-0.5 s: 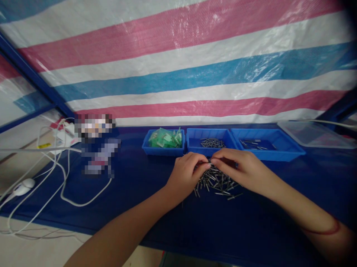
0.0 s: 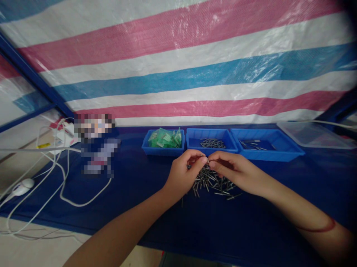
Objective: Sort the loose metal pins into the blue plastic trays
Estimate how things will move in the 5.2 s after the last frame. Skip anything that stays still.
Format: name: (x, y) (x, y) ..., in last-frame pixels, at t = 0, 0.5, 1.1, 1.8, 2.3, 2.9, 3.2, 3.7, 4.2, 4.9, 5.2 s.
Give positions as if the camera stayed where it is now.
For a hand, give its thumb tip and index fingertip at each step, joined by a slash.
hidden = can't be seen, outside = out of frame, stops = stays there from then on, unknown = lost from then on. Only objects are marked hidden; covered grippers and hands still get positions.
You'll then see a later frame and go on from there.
metal pin: (208, 161) (210, 160) (238, 139) hidden hidden hidden hidden hidden hidden hidden hidden
metal pin: hidden hidden hidden hidden (207, 165) (204, 164) (206, 162) (214, 153) (250, 138) hidden hidden
metal pin: hidden hidden hidden hidden hidden hidden hidden hidden hidden (217, 178) (211, 163)
left hand: (205, 161)/(205, 157) (206, 161)/(208, 159) (218, 182)/(216, 171) (217, 186)/(212, 184) (203, 165)/(202, 167) (202, 166)/(202, 165) (201, 164)/(202, 163) (203, 164)/(203, 156) (214, 189)/(216, 176) (217, 179)/(215, 178) (207, 166)/(210, 165)
right hand: (210, 165)/(209, 170) (210, 166)/(207, 166) (238, 139)/(239, 142) (243, 140)/(243, 137) (214, 168)/(210, 170) (205, 167)/(203, 171) (207, 166)/(205, 168) (225, 154)/(225, 155) (254, 137)/(252, 137) (224, 159)/(220, 160) (218, 165)/(213, 165)

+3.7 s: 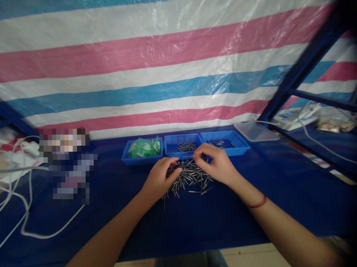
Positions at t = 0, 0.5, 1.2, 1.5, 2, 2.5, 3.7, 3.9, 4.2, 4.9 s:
metal pin: (187, 158) (214, 142) hidden hidden hidden hidden hidden hidden hidden hidden
metal pin: hidden hidden (192, 179) (185, 168) (185, 169) (192, 156) hidden hidden hidden hidden
metal pin: (206, 191) (206, 191) (206, 191) (206, 191) (206, 191) (206, 191) (215, 197) hidden hidden hidden
left hand: (179, 169)/(180, 162) (191, 190)/(192, 178) (191, 181)/(191, 180) (182, 170)/(185, 169) (188, 175)/(188, 174) (187, 177)/(185, 169) (216, 197)/(209, 192) (210, 195)/(208, 195) (208, 194)/(206, 195) (209, 191)/(209, 187)
right hand: (195, 158)/(196, 159) (216, 141)/(216, 140) (196, 162)/(193, 164) (190, 169)/(187, 169) (188, 170)/(187, 170) (199, 159)/(198, 161) (208, 148)/(207, 147) (207, 149)/(206, 149) (205, 150)/(204, 152) (204, 152)/(204, 154)

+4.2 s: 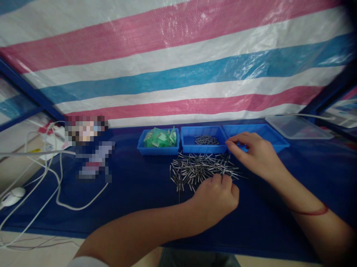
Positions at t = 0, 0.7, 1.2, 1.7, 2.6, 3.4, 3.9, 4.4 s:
left hand: (229, 191)/(226, 192) (230, 188)/(230, 185) (198, 160)/(205, 155) (203, 163)/(205, 160) (205, 163)/(202, 157) (204, 168)/(204, 167) (203, 163)/(204, 163) (203, 160)/(202, 159)
right hand: (229, 143)/(227, 145) (227, 145)/(226, 147) (219, 151)/(218, 155) (208, 159)/(205, 160) (213, 156)/(210, 159) (220, 150)/(217, 151) (209, 164)/(206, 166) (208, 164)/(202, 166)

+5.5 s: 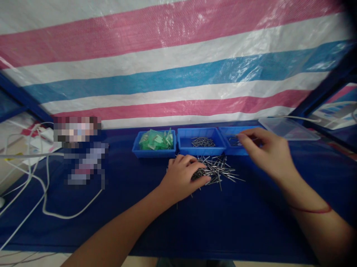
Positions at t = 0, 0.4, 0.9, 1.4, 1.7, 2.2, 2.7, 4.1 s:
left hand: (211, 181)/(206, 170) (206, 181)/(207, 176) (201, 172)/(203, 172) (194, 162)/(201, 159) (197, 161)/(203, 158) (199, 162)/(198, 161) (199, 161)/(200, 162) (229, 215)/(231, 206)
right hand: (239, 138)/(238, 141) (239, 138)/(237, 136) (213, 164)/(212, 168) (205, 172)/(201, 172) (200, 171)/(198, 170) (201, 166)/(199, 170) (202, 167)/(197, 169) (238, 136)/(243, 124)

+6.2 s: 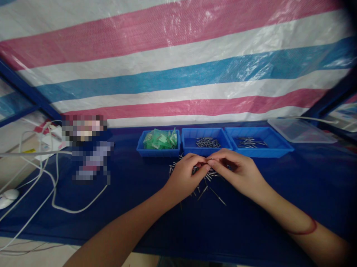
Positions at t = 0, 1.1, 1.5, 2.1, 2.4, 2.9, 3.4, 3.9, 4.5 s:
metal pin: (206, 162) (249, 142) hidden hidden hidden hidden hidden hidden hidden
metal pin: hidden hidden hidden (205, 161) (205, 162) (205, 158) (237, 138) hidden hidden
metal pin: hidden hidden hidden hidden hidden hidden hidden (211, 179) (212, 169)
left hand: (209, 167)/(209, 166) (206, 178)/(208, 173) (202, 170)/(206, 168) (204, 162)/(203, 159) (205, 162)/(206, 161) (203, 162)/(204, 160) (215, 183)/(213, 168) (210, 183)/(210, 182) (209, 171)/(210, 170)
right hand: (211, 163)/(208, 163) (253, 138)/(256, 139) (230, 148)/(229, 147) (208, 166)/(204, 165) (206, 167)/(203, 168) (211, 163)/(209, 162) (243, 139)/(240, 142) (242, 140)/(239, 135) (221, 161)/(215, 160)

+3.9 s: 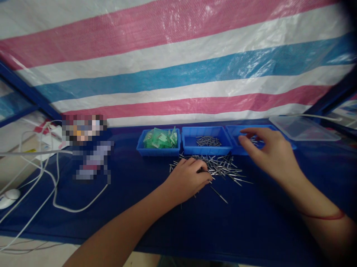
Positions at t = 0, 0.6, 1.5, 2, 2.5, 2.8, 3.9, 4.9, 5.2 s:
metal pin: (211, 178) (212, 168) (206, 160) (205, 159) (206, 157) (238, 134) hidden hidden hidden
left hand: (210, 182)/(210, 181) (210, 170)/(210, 169) (205, 160)/(205, 159) (203, 159)/(204, 156) (203, 161)/(203, 162) (200, 165)/(199, 162) (200, 162)/(203, 163) (203, 159)/(203, 158) (203, 161)/(203, 161)
right hand: (242, 138)/(240, 133) (221, 160)/(215, 159) (207, 166)/(202, 166) (208, 165)/(205, 165) (211, 161)/(212, 162) (240, 137)/(240, 140) (209, 166)/(210, 172) (207, 166)/(206, 167) (211, 163)/(212, 163)

